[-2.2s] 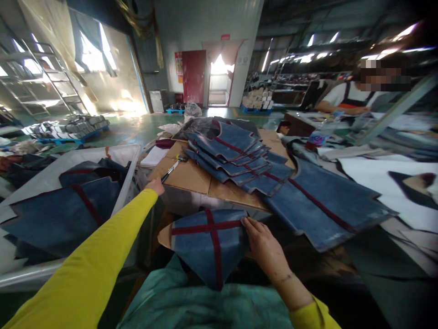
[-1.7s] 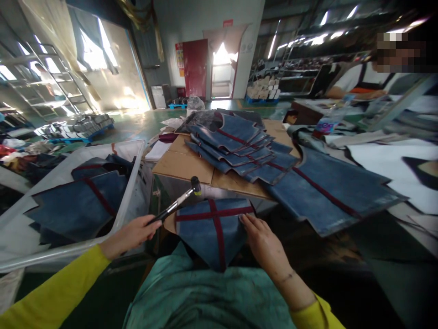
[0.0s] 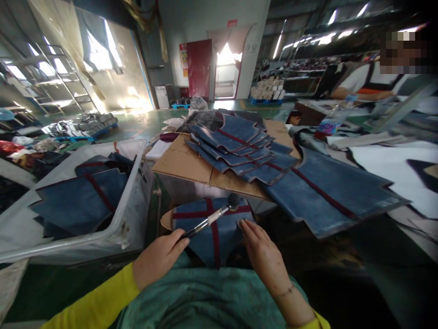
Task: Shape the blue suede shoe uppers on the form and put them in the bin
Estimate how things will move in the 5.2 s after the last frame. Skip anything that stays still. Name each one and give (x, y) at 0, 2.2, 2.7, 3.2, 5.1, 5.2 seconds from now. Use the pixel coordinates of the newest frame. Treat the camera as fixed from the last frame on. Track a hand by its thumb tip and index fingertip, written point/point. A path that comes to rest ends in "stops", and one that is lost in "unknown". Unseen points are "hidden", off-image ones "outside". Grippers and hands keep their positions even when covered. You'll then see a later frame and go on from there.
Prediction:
small hammer with black handle: (209, 220) (172, 165) stops
blue suede upper with red stripes: (211, 228) (86, 203) stops
blue suede upper with red stripes: (327, 192) hidden hidden (227, 213) (169, 176) (173, 177)
small white folding tool: (240, 225) hidden hidden hidden (206, 136) (203, 140)
left hand: (188, 241)/(189, 240) (136, 160)/(138, 144) (255, 187)/(267, 187) (179, 143)/(191, 137) (107, 199)/(110, 191) (114, 204)/(117, 196)

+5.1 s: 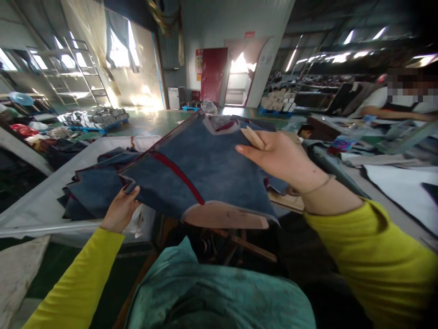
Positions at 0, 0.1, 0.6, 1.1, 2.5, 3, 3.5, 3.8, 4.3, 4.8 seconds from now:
blue suede upper with red stripes: (198, 172) (202, 173) (234, 226) (233, 231) (226, 221) (225, 221) (226, 218) (226, 218) (225, 216) (232, 216)
small white folding tool: (252, 138) (246, 142) (263, 196) (274, 228) (276, 228) (272, 232) (274, 233) (289, 224) (269, 214) (241, 213)
left hand: (143, 186)/(142, 179) (147, 192)/(146, 185) (205, 241)/(209, 230) (195, 201)/(195, 195) (256, 220)/(264, 211) (257, 217)/(258, 218) (262, 218)/(268, 217) (265, 217)/(270, 217) (262, 222)/(264, 214) (237, 220)/(240, 214)
right hand: (238, 146)/(247, 152) (232, 149)/(243, 155) (289, 198)/(284, 198) (270, 228)/(264, 221) (271, 229)/(266, 217) (269, 235)/(268, 219) (270, 235)/(268, 219) (289, 230)/(282, 216) (274, 222)/(267, 211) (247, 223)/(241, 210)

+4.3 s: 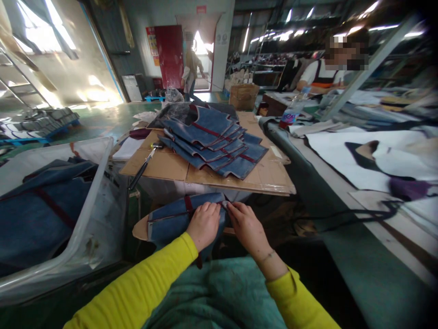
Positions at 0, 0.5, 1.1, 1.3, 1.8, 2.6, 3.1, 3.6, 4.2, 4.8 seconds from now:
blue suede upper with red stripes: (183, 220) (191, 218) (188, 229) (187, 231) (186, 228) (188, 230) (185, 228) (186, 228) (188, 227) (190, 228)
small white folding tool: (227, 206) (201, 211) (191, 218) (190, 216) (187, 215) hidden hidden hidden hidden (213, 209)
left hand: (220, 216)/(223, 206) (195, 222)/(199, 213) (182, 242)/(186, 223) (181, 234)/(183, 221) (182, 224)/(186, 219) (181, 225)/(187, 215) (158, 235)/(163, 220) (147, 238)/(150, 224) (144, 228)/(150, 222) (146, 172)/(143, 169)
right hand: (232, 213)/(226, 203) (207, 221)/(200, 209) (197, 222)/(190, 216) (196, 220)/(189, 216) (192, 217)/(186, 217) (189, 215)/(182, 208) (171, 227)/(163, 218) (172, 226)/(163, 216) (227, 214)/(219, 203) (220, 216)/(210, 206)

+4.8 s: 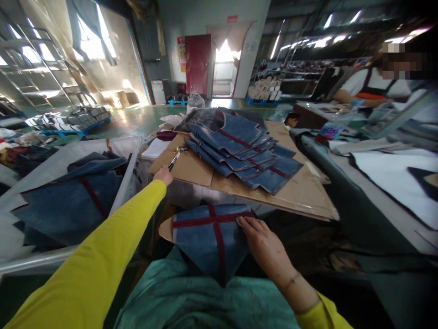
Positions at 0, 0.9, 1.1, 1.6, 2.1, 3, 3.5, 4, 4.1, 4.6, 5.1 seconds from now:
small hammer with black handle: (172, 163) (193, 219) (203, 239) (213, 226) (223, 216) (232, 214) (163, 245) (153, 245) (151, 241) (168, 159) (171, 164)
blue suede upper with red stripes: (214, 238) (217, 245) (218, 248) (220, 244) (225, 246) (224, 248) (216, 248) (211, 239) (211, 236) (219, 230) (218, 237)
small white folding tool: (240, 222) (244, 234) (245, 237) (245, 234) (247, 237) (248, 237) (243, 238) (220, 234) (203, 238) (189, 240) (215, 243)
left hand: (171, 173)/(169, 170) (167, 255)/(172, 252) (181, 258)/(180, 264) (192, 244)/(191, 252) (200, 239)/(198, 242) (206, 230)/(202, 241) (135, 276)/(141, 272) (128, 274)/(129, 276) (131, 265)/(131, 269) (165, 174)/(163, 173) (209, 223)/(217, 221)
right hand: (248, 230)/(237, 218) (254, 248)/(244, 231) (256, 249)/(244, 231) (257, 250)/(246, 232) (258, 250)/(247, 232) (256, 249)/(246, 232) (252, 250)/(243, 231) (221, 241)/(212, 228) (211, 240)/(201, 229) (200, 241)/(191, 228) (226, 246)/(213, 229)

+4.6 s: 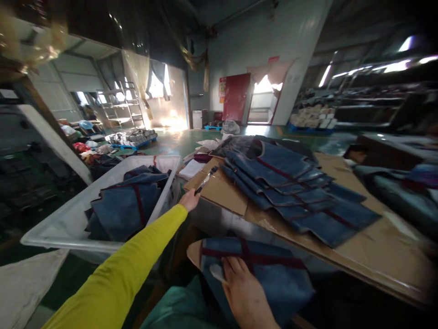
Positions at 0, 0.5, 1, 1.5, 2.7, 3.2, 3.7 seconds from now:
blue suede upper with red stripes: (257, 272) (254, 280) (254, 278) (254, 274) (282, 269) (174, 231) (117, 211)
blue suede upper with red stripes: (346, 219) (346, 219) (346, 219) (346, 219) (346, 219) (333, 219) (346, 245)
small white folding tool: (218, 273) (250, 289) (256, 282) (283, 284) (258, 256) (319, 231) outside
left hand: (201, 195)/(199, 193) (243, 260)/(253, 260) (249, 269)/(253, 272) (274, 276)/(281, 274) (251, 286)/(242, 250) unknown
right hand: (230, 278)/(222, 259) (264, 297)/(248, 269) (264, 287)/(254, 264) (293, 293)/(279, 272) (256, 261)/(256, 265) (319, 234)/(314, 231) outside/(413, 318)

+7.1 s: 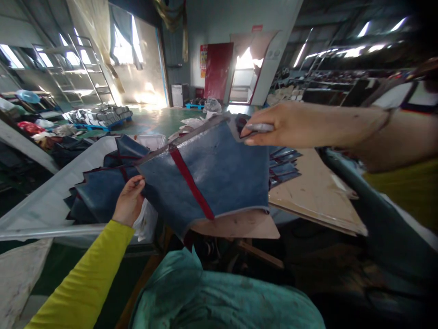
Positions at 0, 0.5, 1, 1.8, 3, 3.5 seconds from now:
blue suede upper with red stripes: (209, 175) (235, 233) (234, 225) (233, 224) (237, 221) (239, 225)
small white folding tool: (260, 128) (284, 223) (287, 255) (290, 228) (257, 227) (241, 226)
left hand: (146, 183)/(143, 179) (187, 220)/(185, 210) (261, 234)/(269, 226) (275, 235)/(278, 231) (249, 235)/(253, 226) (231, 236)/(236, 225)
right hand: (244, 144)/(246, 141) (277, 225)/(276, 223) (282, 251)/(278, 238) (283, 223)/(274, 222) (263, 241)/(253, 221) (249, 233)/(240, 223)

